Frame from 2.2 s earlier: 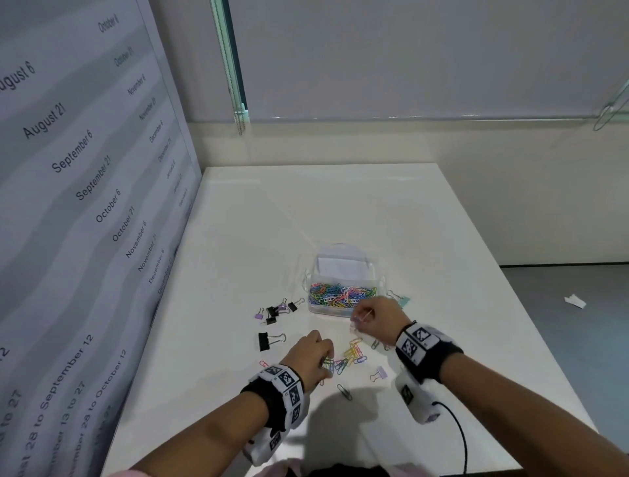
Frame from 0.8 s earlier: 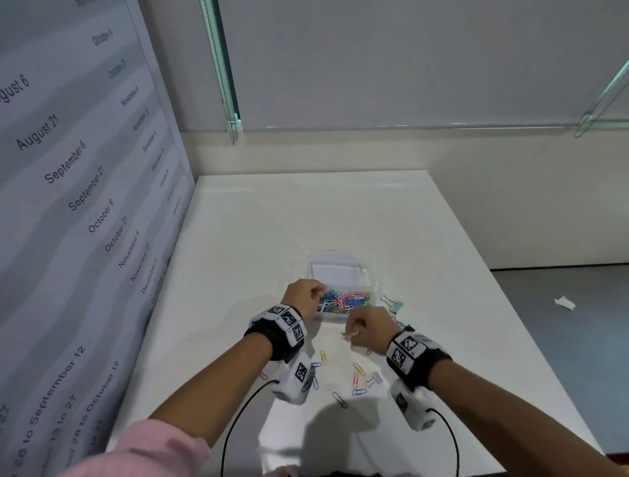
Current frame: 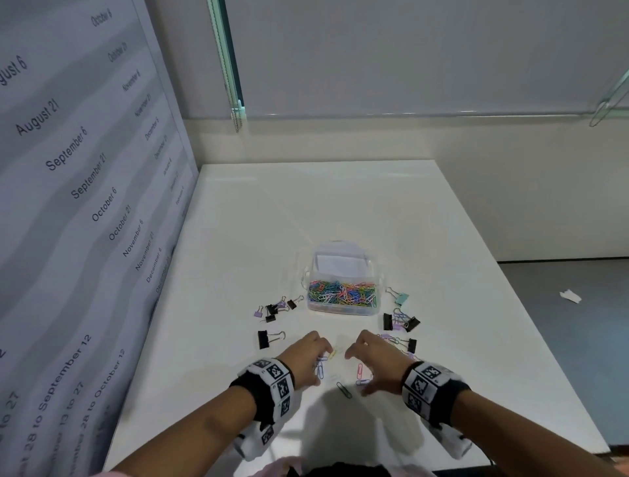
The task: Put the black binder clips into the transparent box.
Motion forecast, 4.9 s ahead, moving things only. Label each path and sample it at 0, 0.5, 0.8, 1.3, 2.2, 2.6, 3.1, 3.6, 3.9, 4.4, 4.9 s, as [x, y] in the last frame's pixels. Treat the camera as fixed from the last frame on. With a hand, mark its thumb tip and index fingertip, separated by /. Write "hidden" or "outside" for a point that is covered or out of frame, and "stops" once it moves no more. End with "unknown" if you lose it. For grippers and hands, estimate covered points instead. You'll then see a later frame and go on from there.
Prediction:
red paper clip: [265, 364] [265, 364] [265, 364] [265, 364] [265, 364] [265, 364] hidden hidden hidden [308, 350] hidden
pink paper clip: [360, 371] [350, 359] hidden hidden [358, 378] [358, 378] [352, 368] [351, 370] [351, 368] hidden hidden
yellow paper clip: [358, 361] [358, 361] [358, 361] [358, 361] [358, 361] [358, 361] [354, 365] [349, 366] [346, 366] [341, 367] [336, 373]
bunch of blue paper clips: [320, 370] [333, 366] [333, 366] [332, 367] hidden hidden hidden hidden hidden hidden hidden
left hand: [319, 382]/[330, 349] [352, 395]/[329, 349] [341, 377]/[328, 352] [325, 367]/[326, 361] [314, 319]/[317, 319] [321, 276]/[323, 272] [270, 355]/[284, 354] [284, 357]/[288, 355] [306, 342]/[304, 336] [304, 350]/[311, 347] [298, 353]/[306, 349]
right hand: [359, 393]/[345, 355] [342, 372]/[335, 339] [341, 362]/[339, 348] [344, 371]/[341, 361] [365, 305]/[355, 306] [352, 339]/[348, 331] [350, 370]/[351, 360] [350, 368]/[357, 365] [357, 366]/[355, 372] [336, 370]/[335, 360] [337, 375]/[332, 372]

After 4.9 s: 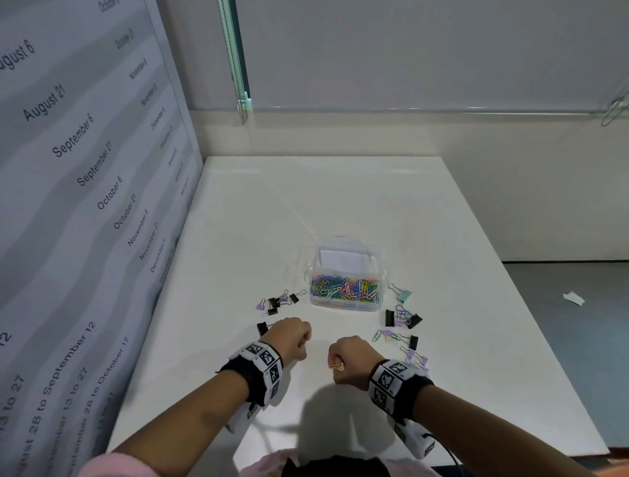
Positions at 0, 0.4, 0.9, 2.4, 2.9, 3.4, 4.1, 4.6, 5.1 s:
purple binder clip: [423, 360] [423, 360] [423, 360] hidden [429, 362] [429, 366] [429, 373] stops
left hand: [299, 346]/[307, 342] [311, 326]/[317, 323] [333, 280]/[341, 282] [344, 346]/[344, 347] [340, 289]/[342, 287] [391, 350]/[397, 342] [370, 367]/[369, 362] [355, 355]/[356, 354] [339, 351]/[350, 348]
right hand: [338, 369]/[333, 366] [356, 333]/[350, 332] [396, 304]/[385, 307] [376, 284]/[376, 279] [414, 375]/[414, 362] [414, 363]/[413, 363] [414, 317]/[413, 322] [402, 290]/[396, 285] [415, 334]/[413, 320]

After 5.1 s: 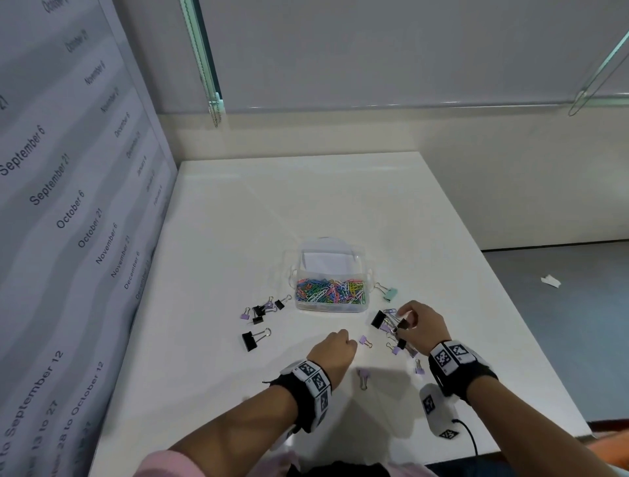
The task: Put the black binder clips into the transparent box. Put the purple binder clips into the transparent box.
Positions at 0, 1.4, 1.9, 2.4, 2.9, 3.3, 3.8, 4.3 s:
mint green binder clip: [389, 293] hidden [387, 305] [362, 345] [362, 345] [330, 343] stops
large black binder clip: [250, 341] hidden hidden hidden [277, 352] [283, 347] [272, 336] [262, 325]
large black binder clip: [378, 320] hidden hidden [394, 353] [379, 344] [339, 344] [346, 339] [344, 338]
black binder clip: [403, 325] hidden hidden hidden [391, 360] hidden hidden hidden
small black binder clip: [402, 343] hidden hidden [410, 370] hidden hidden hidden hidden
small black binder clip: [279, 304] [280, 306] [303, 333] [314, 336] stops
small black binder clip: [258, 311] hidden [277, 327] [298, 332] stops
small black binder clip: [258, 320] [258, 320] [258, 320] [258, 320] [258, 320] [301, 343] stops
purple binder clip: [404, 353] [404, 353] [404, 353] [404, 353] [374, 377] hidden hidden hidden
left hand: [328, 357]/[339, 352] [275, 300]/[275, 284] [296, 377]/[305, 331] [298, 355]/[286, 316] [296, 365]/[290, 322] [291, 354]/[292, 321] [286, 345]/[284, 323] [305, 353]/[300, 338]
right hand: [403, 333]/[400, 319] [360, 284]/[358, 281] [387, 322]/[385, 299] [396, 344]/[383, 325] [375, 383]/[377, 334] [340, 361]/[337, 334] [346, 352]/[349, 329] [320, 342]/[321, 327]

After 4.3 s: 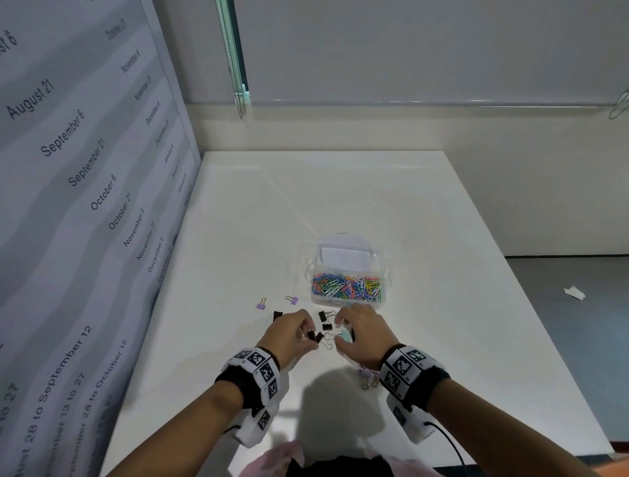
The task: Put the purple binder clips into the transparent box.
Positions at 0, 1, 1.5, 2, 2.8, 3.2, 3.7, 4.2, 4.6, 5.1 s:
mint green binder clip: [346, 335] [345, 339] [339, 339] hidden hidden hidden [347, 259] stops
large black binder clip: [277, 316] [289, 323] hidden hidden hidden hidden [320, 259] stops
large black binder clip: [359, 335] [356, 334] [349, 337] [378, 320] [353, 250] stops
small black binder clip: [327, 327] [327, 327] [327, 327] [327, 327] [327, 327] [327, 327] [327, 327] [358, 330] hidden hidden
small black binder clip: [317, 337] [315, 343] [313, 345] [338, 344] [338, 344] [338, 344] [338, 344] [344, 346] [357, 345] [361, 254]
small black binder clip: hidden hidden hidden hidden [310, 361] [310, 361] [310, 361] [324, 355] hidden hidden
purple binder clip: [422, 383] [422, 383] [422, 383] [422, 383] [422, 383] [422, 383] [371, 367] hidden hidden hidden
left hand: [319, 346]/[314, 332] [289, 329]/[302, 317] [331, 372]/[320, 311] [319, 352]/[319, 325] [318, 311]/[305, 316] [340, 235]/[329, 247] [335, 281]/[334, 279] [332, 361]/[332, 335] [345, 365]/[345, 348] [355, 383]/[365, 340]
right hand: [335, 337]/[336, 322] [369, 298]/[364, 291] [344, 372]/[340, 327] [371, 336]/[369, 330] [380, 249]/[366, 247] [405, 372]/[402, 345] [365, 373]/[359, 331] [342, 356]/[337, 340] [367, 343]/[368, 339] [368, 254]/[364, 252]

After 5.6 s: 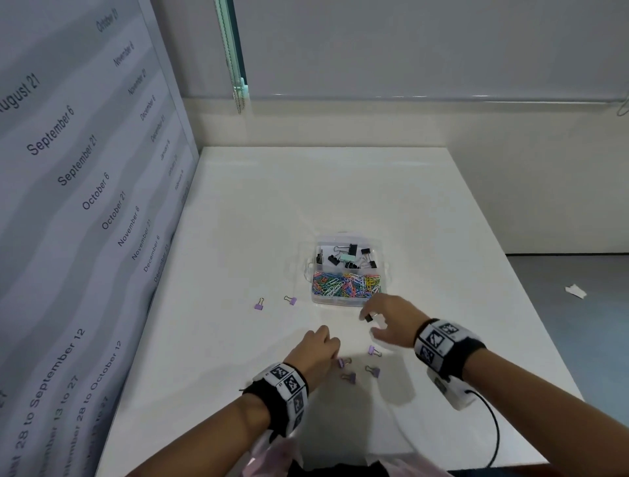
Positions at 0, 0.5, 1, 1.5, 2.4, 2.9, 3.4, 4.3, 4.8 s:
transparent plastic box: [346, 274] [346, 274] [346, 274] [346, 274] [346, 274] [346, 274] [346, 274] [345, 273] [350, 295]
mint green binder clip: [347, 258] [347, 258] [347, 258] [347, 258] [347, 258] [347, 258] [347, 258] [345, 258] [349, 277]
large black binder clip: [318, 259] [318, 259] [318, 259] [318, 259] [318, 259] [318, 259] [318, 259] [319, 259] [322, 276]
large black binder clip: [352, 250] [352, 250] [352, 250] [352, 250] [352, 250] [352, 250] [352, 250] [352, 250] [360, 269]
small black binder clip: [369, 318] [374, 357] hidden hidden hidden hidden hidden hidden hidden
purple binder clip: [351, 378] [351, 378] [351, 380] [336, 369] hidden hidden hidden hidden hidden
left hand: [325, 354]/[329, 352] [330, 348]/[327, 352] [352, 376]/[349, 355] [331, 360]/[331, 352] [331, 250]/[335, 241] [270, 299]/[267, 282] [274, 321]/[275, 310] [312, 278]/[308, 257] [309, 317]/[321, 319]
right hand: [372, 327]/[362, 317] [371, 375]/[364, 361] [370, 371]/[371, 363] [387, 360]/[383, 355] [372, 255]/[359, 252] [331, 288]/[319, 293] [312, 318]/[299, 317] [378, 288]/[382, 275] [387, 317]/[387, 320]

